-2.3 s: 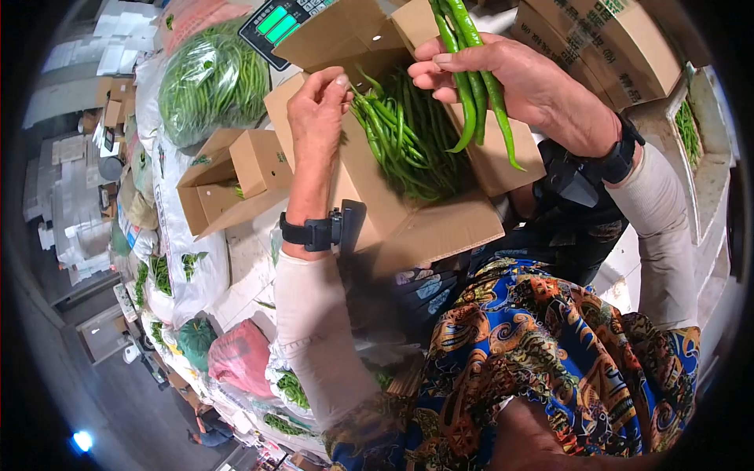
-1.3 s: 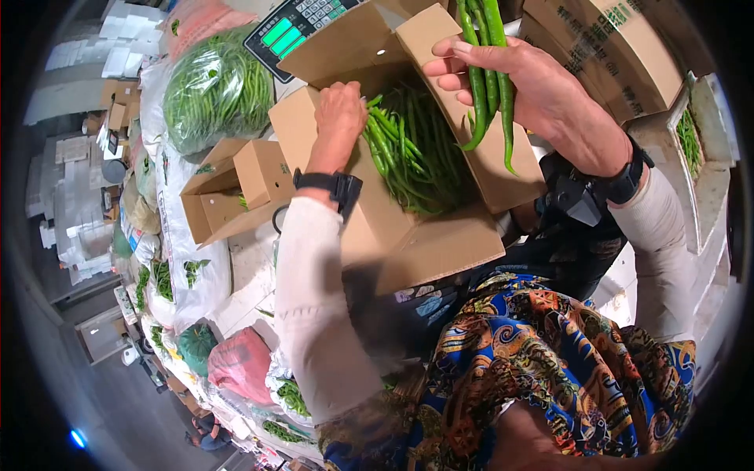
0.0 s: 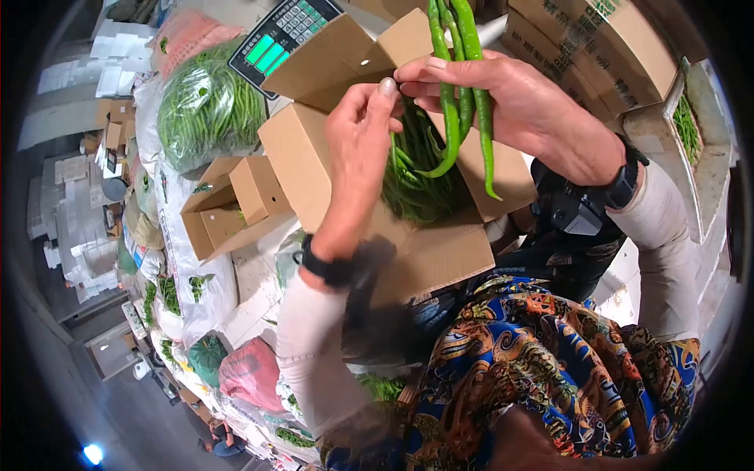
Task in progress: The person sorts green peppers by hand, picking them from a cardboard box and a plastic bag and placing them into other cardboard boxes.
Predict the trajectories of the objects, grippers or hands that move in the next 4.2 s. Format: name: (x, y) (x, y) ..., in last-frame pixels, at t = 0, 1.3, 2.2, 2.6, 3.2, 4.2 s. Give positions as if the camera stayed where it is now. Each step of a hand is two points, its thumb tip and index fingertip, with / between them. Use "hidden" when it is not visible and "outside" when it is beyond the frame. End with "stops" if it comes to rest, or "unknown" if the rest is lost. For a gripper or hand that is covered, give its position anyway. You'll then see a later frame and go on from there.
small bunch of green peppers: (464, 88) (455, 104) (488, 79) (415, 120) (385, 123) hidden
curved green pepper: hidden (437, 98) (371, 149) hidden hidden hidden
left hand: (394, 89)/(395, 96) (460, 162)/(451, 148) (362, 141)/(369, 139) (427, 132)/(421, 137) (388, 130)/(394, 134) (226, 222)/(233, 206)
right hand: (435, 57)/(407, 76) (420, 75)/(396, 87) (454, 44)/(430, 49) (404, 152)/(393, 150) (461, 62)/(418, 59) (423, 116)/(411, 115)

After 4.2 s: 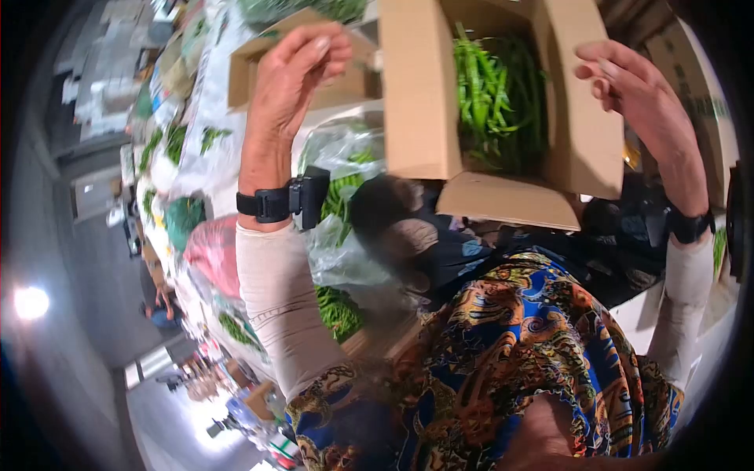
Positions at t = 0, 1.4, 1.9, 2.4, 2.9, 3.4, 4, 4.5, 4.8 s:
large bunch of green peppers: hidden hidden hidden (348, 187) (340, 220) (336, 229) (330, 216) (276, 240) (223, 220)
open clear plastic bag of peppers: (342, 200) (342, 200) (342, 200) (342, 200) (342, 200) (342, 200) (324, 218) (331, 204) (303, 228)
left hand: (323, 41)/(337, 32) (367, 177)/(340, 165) (363, 180)/(340, 166) (356, 197)/(321, 175) (346, 227)/(312, 212) (345, 232)/(306, 216) (338, 226)/(308, 206) (296, 247)/(272, 236) (247, 224)/(216, 215)
right hand: (599, 62)/(578, 56) (553, 65)/(540, 62) (545, 68)/(533, 67) (535, 68)/(525, 72) (534, 74)/(523, 78) (348, 155)/(356, 133) (344, 161)/(353, 160) (345, 67)/(349, 74) (308, 153)/(299, 134)

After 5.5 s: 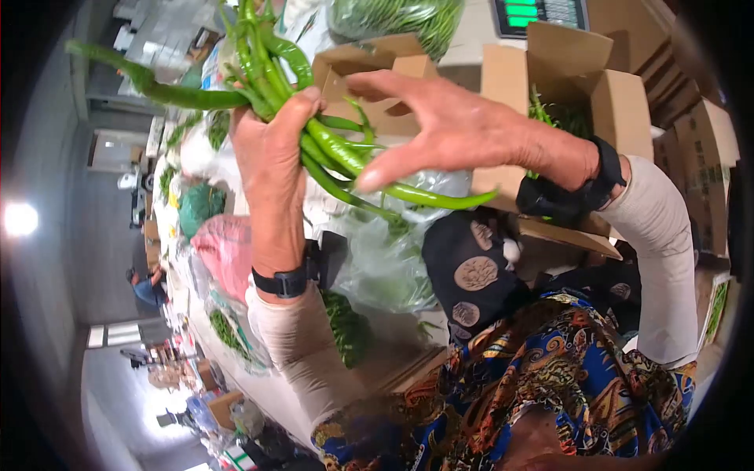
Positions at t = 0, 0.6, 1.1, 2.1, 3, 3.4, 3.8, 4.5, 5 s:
large bunch of green peppers: (295, 112) (659, 85) (671, 114) (644, 130) (698, 165) (692, 170) (695, 173) (681, 165) (677, 147)
long green pepper: hidden hidden hidden (614, 48) (587, 96) (557, 91) hidden hidden hidden
thin green pepper: hidden hidden hidden hidden hidden (564, 160) (558, 156) (567, 116) hidden
right hand: (370, 183)/(362, 88) (642, 89)/(639, 34) (663, 128)/(651, 101) (637, 117)/(630, 99) (716, 126)/(707, 114) (715, 129)/(707, 116) (718, 142)/(716, 131) (692, 126)/(684, 119) (684, 141)/(673, 121)

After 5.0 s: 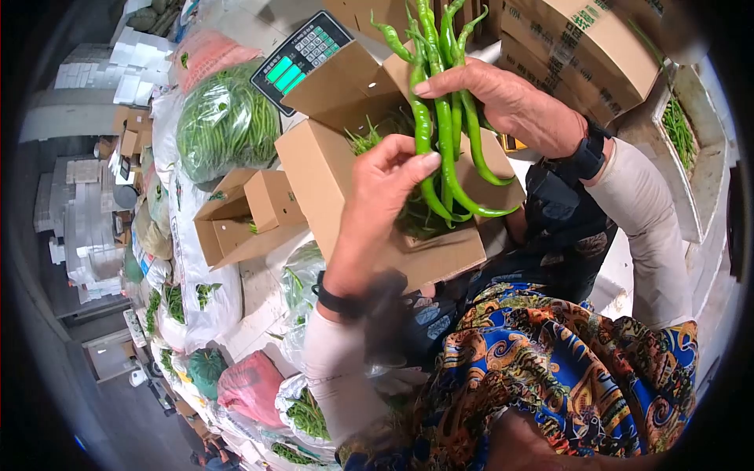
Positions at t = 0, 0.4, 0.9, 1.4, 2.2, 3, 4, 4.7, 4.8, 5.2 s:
large bunch of green peppers: (445, 112) (463, 116) (470, 102) (449, 116) (455, 112) (456, 86) (417, 149) (444, 136) (445, 138) (436, 149)
long curved green pepper: (422, 135) (386, 160) (351, 157) hidden hidden hidden hidden hidden hidden hidden
long curved green pepper: hidden hidden hidden (441, 155) (352, 159) hidden hidden hidden hidden hidden
long green pepper: hidden hidden hidden hidden hidden hidden (354, 139) (342, 161) (349, 163) hidden
left hand: (434, 159)/(432, 152) (386, 169)/(393, 164) (354, 170)/(357, 166) (430, 155)/(418, 146) (360, 164)/(356, 172) (410, 163)/(412, 153) (384, 133)/(367, 119) (325, 145)/(310, 132) (341, 149)/(324, 134) (340, 147)/(308, 126)
right hand: (445, 98)/(424, 86) (447, 83)/(431, 96) (455, 70)/(440, 74) (427, 84)/(422, 84) (429, 102)/(421, 101) (431, 52)/(427, 58) (400, 169)/(389, 165) (422, 126)/(408, 126) (420, 131)/(407, 127) (409, 149)/(403, 142)

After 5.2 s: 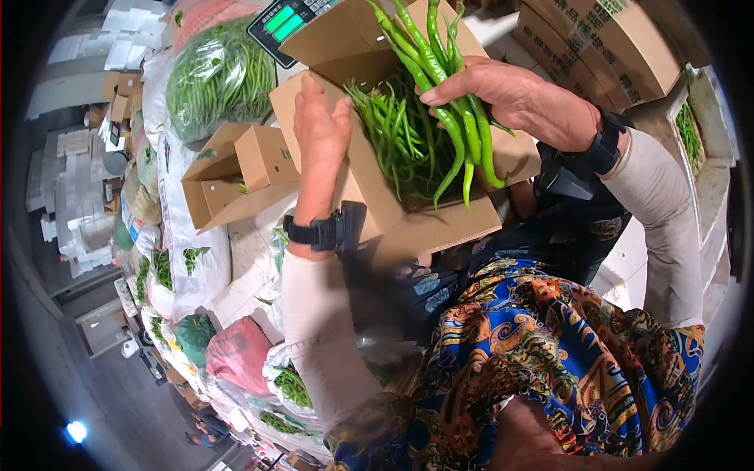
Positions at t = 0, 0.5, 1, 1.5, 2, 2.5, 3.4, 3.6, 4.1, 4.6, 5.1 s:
large bunch of green peppers: (456, 104) (461, 92) (479, 82) (460, 90) (458, 94) (446, 91) (485, 84) (483, 91) (455, 82) (443, 68) (441, 43)
curved green pepper: hidden (381, 105) (365, 123) hidden hidden hidden hidden hidden hidden hidden hidden
long light green pepper: hidden hidden hidden (395, 96) (390, 105) (395, 109) (403, 117) stops
hooked green pepper: hidden hidden hidden hidden hidden hidden (373, 145) (367, 142) (386, 161) stops
pair of green peppers: hidden hidden hidden hidden hidden hidden hidden hidden hidden (421, 94) (390, 101)
left hand: (344, 97)/(309, 74) (375, 82)/(381, 79) (356, 82)/(367, 78) (357, 69)/(362, 66) (355, 82)/(352, 82) (426, 90)/(428, 81) (365, 110)/(373, 102) (353, 124)/(341, 113) (465, 132)/(461, 128) (452, 115)/(444, 102) (397, 99)/(401, 96)
right hand: (427, 99)/(418, 93) (428, 75)/(423, 74) (452, 56)/(421, 55) (431, 82)/(418, 82) (430, 85)/(408, 79) (423, 78)/(395, 75) (439, 55)/(443, 63) (436, 55)/(433, 69) (427, 51)/(426, 61) (420, 53)/(415, 70) (444, 48)/(429, 63)

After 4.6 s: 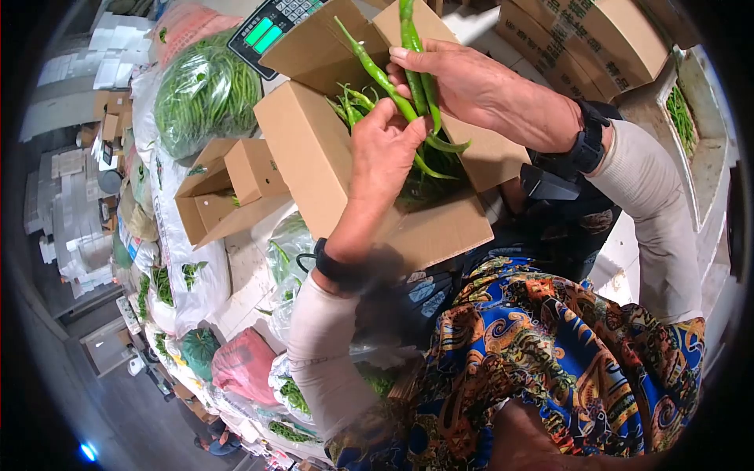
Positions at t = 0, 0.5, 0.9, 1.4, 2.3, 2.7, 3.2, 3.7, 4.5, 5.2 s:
large bunch of green peppers: (418, 73) (415, 47) (407, 55) hidden hidden hidden hidden hidden hidden hidden
open clear plastic bag of peppers: (289, 257) (289, 257) (289, 257) (289, 257) (289, 257) (289, 257) (289, 257) (316, 301) (325, 296) (310, 314)
pair of green peppers: (398, 100) (367, 110) (348, 109) (357, 117) hidden hidden hidden hidden hidden hidden
left hand: (431, 120)/(422, 106) (373, 109)/(378, 104) (361, 105)/(356, 102) (348, 104)/(360, 104) (434, 159)/(424, 135) (400, 157)/(396, 143) (229, 199)/(237, 185) (371, 332)/(371, 334) (308, 279)/(303, 281) (308, 278)/(312, 276)
right hand: (394, 59)/(391, 77) (417, 52)/(405, 68) (407, 75)/(409, 77) (410, 97)/(398, 89) (410, 83)/(403, 90) (411, 83)/(402, 89) (404, 114)/(400, 105) (380, 133)/(382, 127) (282, 262)/(270, 246) (319, 286)/(290, 275)

